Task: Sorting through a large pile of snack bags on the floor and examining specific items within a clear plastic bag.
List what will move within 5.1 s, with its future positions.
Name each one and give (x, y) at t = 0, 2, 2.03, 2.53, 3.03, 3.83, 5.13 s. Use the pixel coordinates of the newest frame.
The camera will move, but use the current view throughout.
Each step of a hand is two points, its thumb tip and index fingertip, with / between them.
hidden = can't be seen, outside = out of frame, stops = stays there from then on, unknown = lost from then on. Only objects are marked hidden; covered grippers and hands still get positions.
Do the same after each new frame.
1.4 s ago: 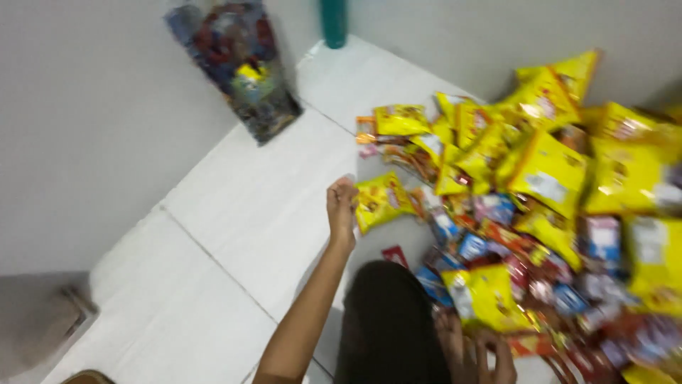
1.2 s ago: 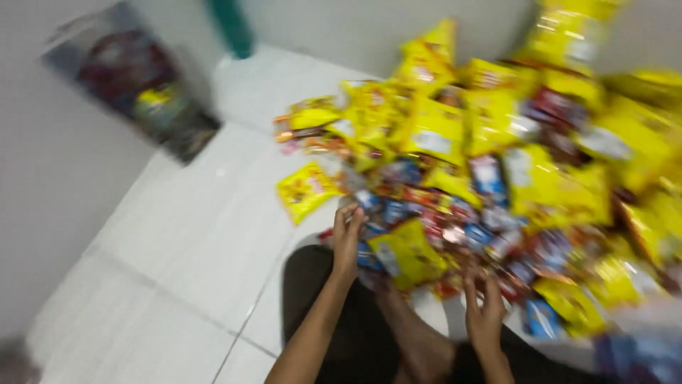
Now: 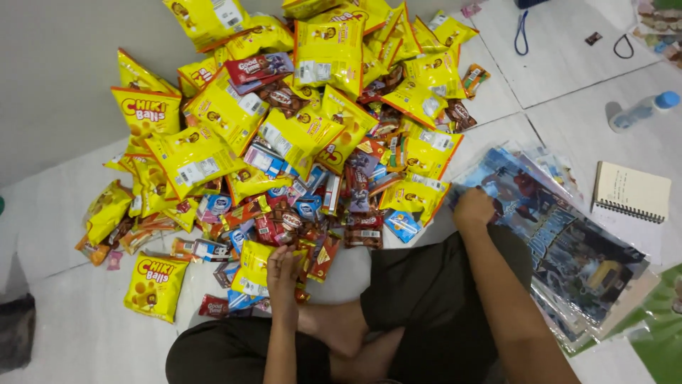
Spider-Man plastic goodie bag (first): (15, 333) outside outside outside outside stops
Spider-Man plastic goodie bag (second): (549, 243) hidden hidden hidden (283, 256) (358, 278) (335, 242)
left hand: (287, 255)/(287, 247) outside outside outside (83, 289)/(23, 275) (329, 297)/(319, 299) (321, 298)/(319, 292)

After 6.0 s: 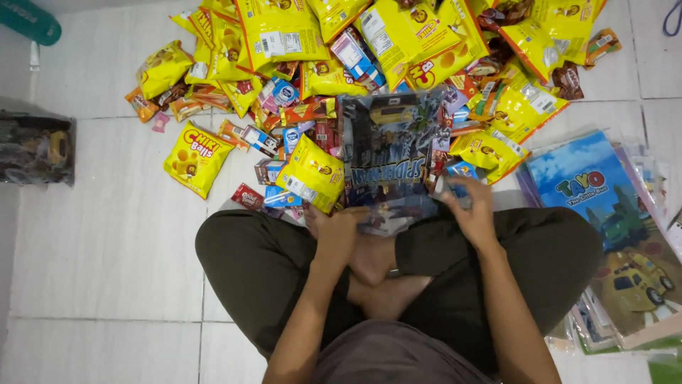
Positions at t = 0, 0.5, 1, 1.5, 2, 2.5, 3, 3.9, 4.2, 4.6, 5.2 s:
small blue and pink milk carton: (458, 179) (462, 175) (437, 193) (398, 215) (406, 219) stops
small brown snack packet: hidden hidden hidden hidden hidden (440, 186) (461, 172) (385, 221) (376, 224) stops
red cookie packet: hidden hidden hidden hidden hidden hidden hidden hidden hidden (439, 179) (480, 202)
left hand: (354, 221)/(371, 217) (359, 227)/(378, 208) (362, 225)/(378, 204) (356, 227)/(375, 202) (362, 224)/(375, 205) (358, 228)/(370, 210) (356, 227)/(366, 207) stops
right hand: (441, 192)/(447, 180) (462, 181)/(471, 168) (432, 214)/(441, 186) (415, 227)/(409, 209) (410, 219)/(404, 205) (437, 184)/(437, 182) (483, 182)/(481, 182) (396, 217)/(409, 214) (446, 177)/(450, 178) (445, 173)/(446, 178) (512, 210)/(512, 209)

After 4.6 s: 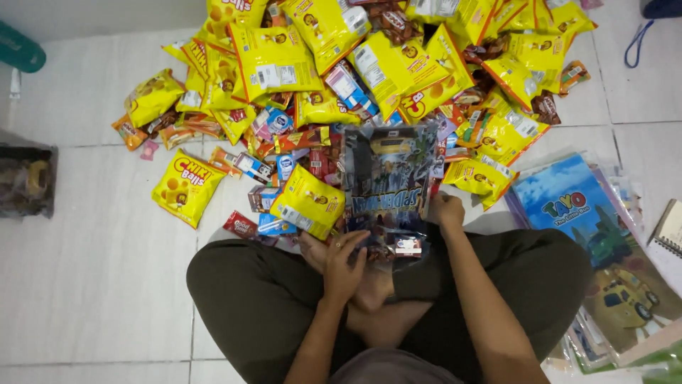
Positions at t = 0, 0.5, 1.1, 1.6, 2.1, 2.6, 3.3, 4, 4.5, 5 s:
red cookie packet: (433, 201) (479, 227) (382, 249) (379, 248) (383, 250) (385, 259) (382, 259) (382, 257) (381, 256) (380, 245)
thin orange wafer packet: hidden hidden hidden (460, 157) (461, 154) (421, 241) hidden hidden hidden hidden
left hand: (362, 245)/(370, 230) (359, 247)/(367, 231) (359, 249)/(366, 232) (359, 249)/(368, 233) (362, 247)/(375, 237) (359, 254)/(376, 257) (359, 251)/(371, 250) (358, 251)/(371, 247) (353, 263)/(359, 241) (343, 250)/(346, 234)
right hand: (438, 195)/(439, 200) (511, 234)/(510, 233) (395, 254)/(398, 255) (427, 204)/(428, 202) (480, 153)/(481, 158) (450, 231)/(446, 236) (411, 249)/(409, 241) (443, 209)/(484, 172) (430, 252)/(428, 240) (434, 240)/(434, 240)

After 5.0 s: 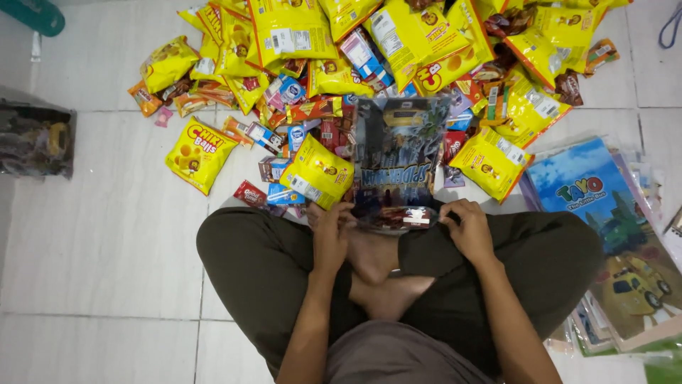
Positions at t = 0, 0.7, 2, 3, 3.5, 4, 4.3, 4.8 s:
Spider-Man plastic goodie bag (second): (399, 164) (412, 171) (460, 184) (360, 141) (382, 136) (468, 137) (474, 115) (480, 106)
left hand: (350, 220)/(353, 204) (343, 166)/(335, 145) (379, 151)/(355, 124) (375, 203)/(375, 194) (390, 234)/(385, 198) (450, 226)/(434, 195) (440, 218)/(431, 200) (389, 216)/(389, 199)
right hand: (441, 216)/(440, 216) (511, 168)/(513, 172) (594, 125)/(616, 127) (399, 211)/(416, 175) (428, 207)/(422, 195) (488, 230)/(491, 208) (479, 223)/(484, 204) (468, 215)/(472, 183)

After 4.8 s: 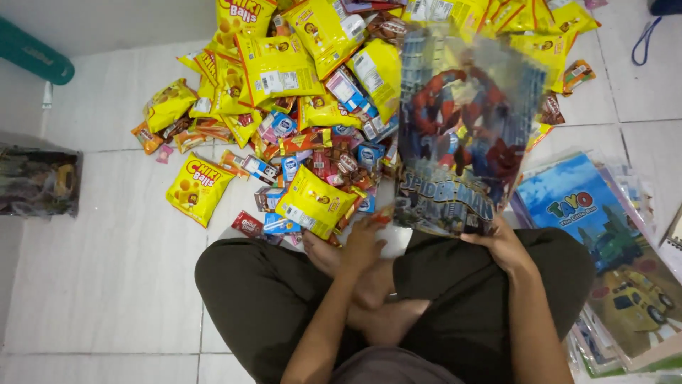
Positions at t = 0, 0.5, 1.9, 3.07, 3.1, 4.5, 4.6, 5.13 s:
Spider-Man plastic goodie bag (second): (464, 133) (462, 135) (412, 198) (423, 212) (423, 212) (427, 226) (423, 222) (404, 240)
yellow Chiki Balls bag (second): (488, 184) (488, 184) (488, 184) (488, 184) (488, 184) (548, 161) (603, 129) (473, 160)
left hand: (386, 241)/(385, 224) (403, 240)/(394, 204) (382, 195)/(368, 170) (374, 238)/(378, 241) (377, 241)/(379, 246) (353, 228)/(368, 224) (348, 226)/(370, 223) (347, 200)/(359, 205)
right hand: (461, 239)/(462, 207) (457, 243)/(456, 215) (455, 184)/(468, 166) (461, 164)/(448, 171) (459, 163)/(445, 170) (627, 172)/(628, 158) outside (589, 161)/(575, 142)

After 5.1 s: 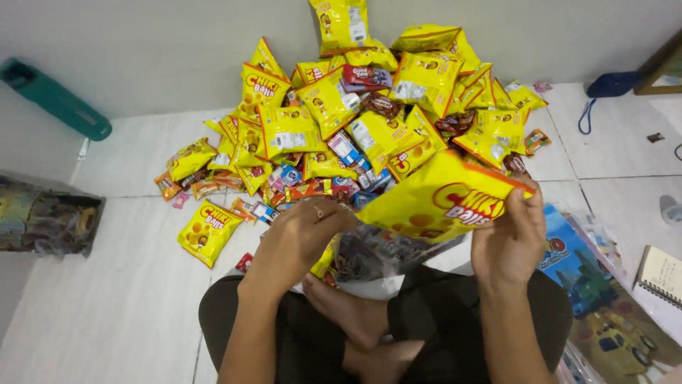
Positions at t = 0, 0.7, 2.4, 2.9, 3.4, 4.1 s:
Spider-Man plastic goodie bag (second): (389, 251) (382, 227) outside outside outside (24, 189)
yellow Chiki Balls bag (second): (448, 201) (385, 223) (13, 195) outside outside hidden
left hand: (345, 219)/(353, 224) (338, 218)/(346, 212) outside outside (17, 208)/outside (279, 233)/(262, 222)
right hand: (523, 192)/(513, 180) (435, 254)/(448, 211) unknown

